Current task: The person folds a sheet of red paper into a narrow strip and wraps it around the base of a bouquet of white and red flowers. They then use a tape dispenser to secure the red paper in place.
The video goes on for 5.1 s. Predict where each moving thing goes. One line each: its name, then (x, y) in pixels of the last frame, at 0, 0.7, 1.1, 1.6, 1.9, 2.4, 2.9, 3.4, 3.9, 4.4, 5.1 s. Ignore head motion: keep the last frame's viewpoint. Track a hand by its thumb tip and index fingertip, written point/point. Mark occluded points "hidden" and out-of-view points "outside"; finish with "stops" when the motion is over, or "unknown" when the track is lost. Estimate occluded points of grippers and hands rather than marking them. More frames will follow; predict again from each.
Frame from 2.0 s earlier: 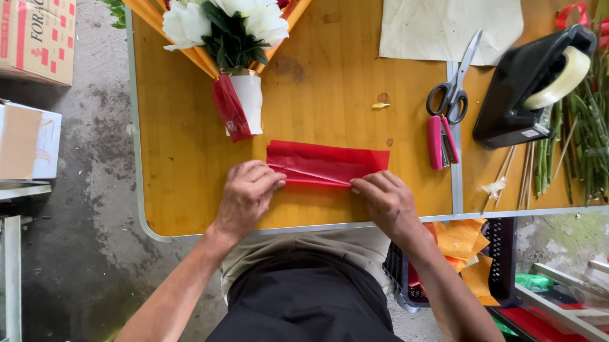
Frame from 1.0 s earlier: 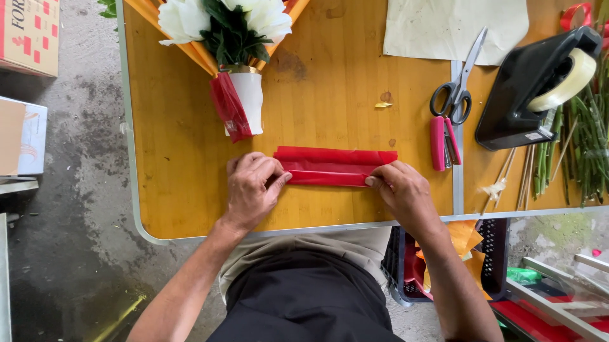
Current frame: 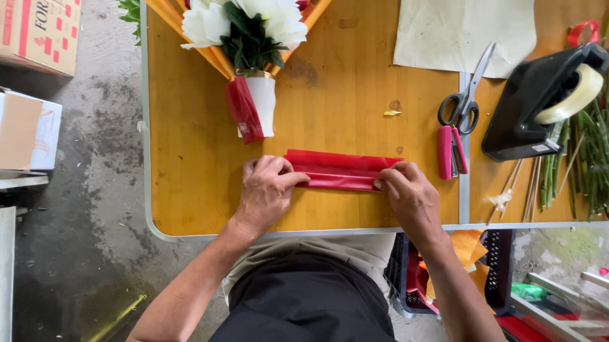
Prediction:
red paper sheet: (343, 171) (338, 172) (342, 206) (343, 201) (343, 202) (343, 201) (342, 201) (347, 190) (345, 186) (341, 181) (348, 182)
left hand: (294, 179)/(302, 182) (308, 183)/(306, 182) (307, 190)/(312, 187) (301, 186)/(311, 191) (301, 188)/(308, 189) (303, 191)/(304, 190) (304, 194)/(303, 188) (306, 188)/(307, 191) (300, 182)/(304, 181) (299, 173)/(303, 173) (350, 185)/(316, 176)
right hand: (377, 180)/(381, 178) (381, 186)/(378, 183) (388, 204)/(380, 196) (390, 200)/(381, 200) (390, 208)/(382, 203) (391, 212)/(384, 208) (380, 208)/(382, 204) (393, 204)/(383, 202) (394, 196)/(387, 195) (393, 191)/(390, 188) (377, 198)/(359, 190)

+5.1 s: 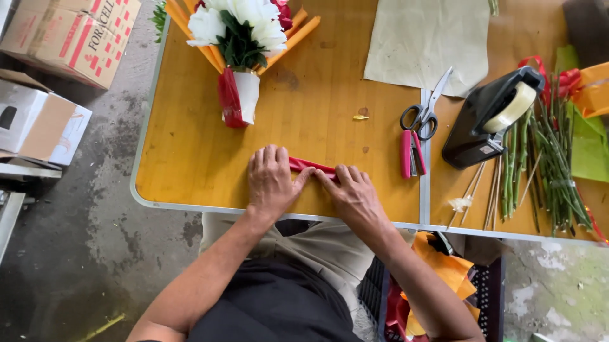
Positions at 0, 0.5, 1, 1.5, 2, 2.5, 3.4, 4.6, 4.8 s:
red paper sheet: (310, 167) (319, 172) (323, 171) (321, 169) (323, 169) (319, 161) (335, 84) (328, 112) (337, 106)
left hand: (313, 170)/(283, 160) (298, 165)/(296, 152) (311, 172)/(310, 170) (315, 176)/(316, 163) (310, 174)/(306, 166) (309, 159)/(304, 163) (333, 99)/(336, 82) (323, 127)/(324, 122) (323, 109)/(302, 86)
right hand: (336, 185)/(319, 174) (357, 194)/(347, 184) (363, 191)/(353, 184) (353, 186)/(351, 179) (354, 183)/(352, 178) (344, 167)/(351, 162) (324, 98)/(319, 88) (337, 103)/(334, 109) (334, 105)/(337, 104)

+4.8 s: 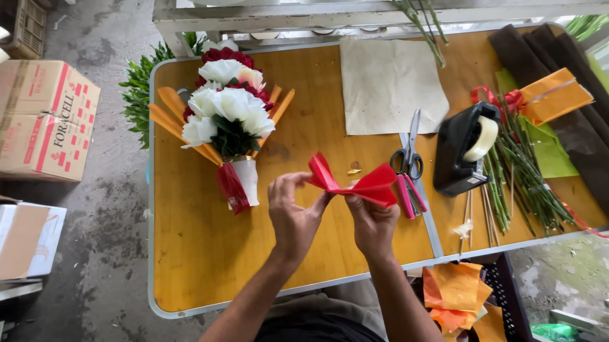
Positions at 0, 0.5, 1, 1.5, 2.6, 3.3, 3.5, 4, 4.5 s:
red paper sheet: (347, 188) (330, 196) (335, 189) (341, 183) (341, 136) (351, 148) (350, 147) (355, 144) (358, 146)
left hand: (334, 192)/(311, 176) (323, 182)/(313, 153) (330, 188)/(338, 173) (356, 195)/(355, 189) (338, 139)/(338, 132) (368, 176)/(371, 155) (364, 177)/(364, 159) (363, 165)/(368, 149) (363, 158)/(366, 144)
right hand: (345, 189)/(347, 186) (331, 204)/(333, 207) (333, 201)/(334, 205) (343, 204)/(346, 207) (362, 149)/(356, 136) (371, 174)/(377, 160) (368, 178)/(375, 160) (366, 155)/(366, 144) (375, 145)/(371, 146)

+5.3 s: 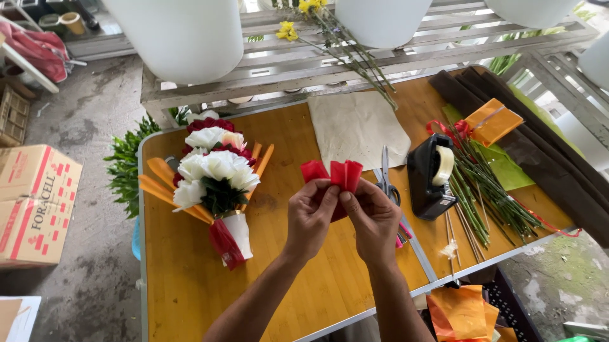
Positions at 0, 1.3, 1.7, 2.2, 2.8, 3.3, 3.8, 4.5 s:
red paper sheet: (334, 182) (345, 204) (342, 213) (342, 210) (344, 205) (340, 214) (342, 204) (333, 211)
left hand: (333, 188)/(338, 186) (343, 193)/(347, 182) (344, 207)/(347, 200) (340, 198)/(342, 194) (337, 195)/(338, 192) (344, 196)/(345, 185) (342, 196)/(342, 188) (332, 188)/(326, 172)
right hand: (339, 191)/(345, 179) (346, 191)/(353, 186) (356, 218)/(349, 202) (351, 207)/(354, 189) (367, 198)/(365, 192) (363, 193)/(368, 186) (349, 202)/(353, 189) (338, 195)/(341, 189)

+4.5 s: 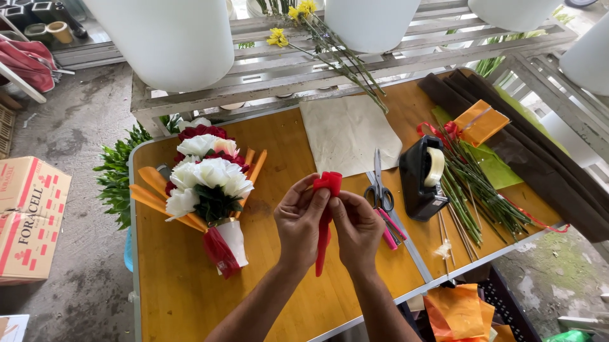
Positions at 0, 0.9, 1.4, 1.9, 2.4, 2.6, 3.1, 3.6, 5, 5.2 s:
red paper sheet: (326, 215) (324, 230) (316, 228) (307, 224) (311, 223) (306, 216) (292, 204) (308, 226) (336, 209) (334, 210)
left hand: (325, 191)/(319, 176) (325, 181)/(325, 183) (327, 183)/(330, 185) (312, 179)/(315, 182) (310, 181)/(318, 183) (301, 173)/(304, 173) (279, 169)/(283, 164) (316, 184)/(320, 183) (328, 204)/(329, 199) (319, 202)/(322, 194)
right hand: (331, 198)/(333, 192) (327, 204)/(330, 203) (327, 198)/(340, 202) (301, 228)/(318, 214) (309, 257)/(315, 254) (309, 251)/(315, 245) (312, 247)/(314, 246) (311, 256)/(302, 220) (331, 231)/(340, 197) (345, 209)/(362, 183)

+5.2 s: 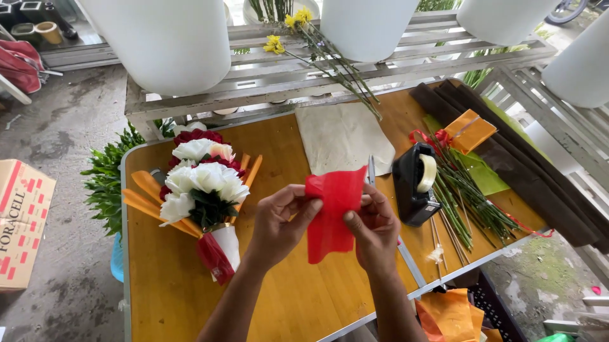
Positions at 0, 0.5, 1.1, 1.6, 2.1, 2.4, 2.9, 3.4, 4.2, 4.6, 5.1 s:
red paper sheet: (333, 213) (330, 215) (333, 225) (326, 242) (321, 278) (315, 278) (307, 273) (313, 271) (319, 274) stops
left hand: (319, 204)/(322, 197) (317, 200)/(318, 188) (337, 213)/(326, 186) (327, 216)/(309, 202) (291, 301)/(267, 276) (288, 297)/(281, 272) (286, 299)/(292, 287) (285, 303)/(283, 275) (283, 306)/(282, 301) (285, 301)/(281, 301) (284, 295)/(277, 289)
right hand: (343, 212)/(359, 187) (343, 210)/(342, 198) (344, 207)/(342, 206) (324, 235)/(327, 201) (316, 263)/(305, 252) (310, 264)/(305, 261) (304, 265)/(307, 269) (314, 284)/(313, 284) (342, 293)/(331, 291) (347, 285)/(343, 282) (347, 275)/(349, 272)

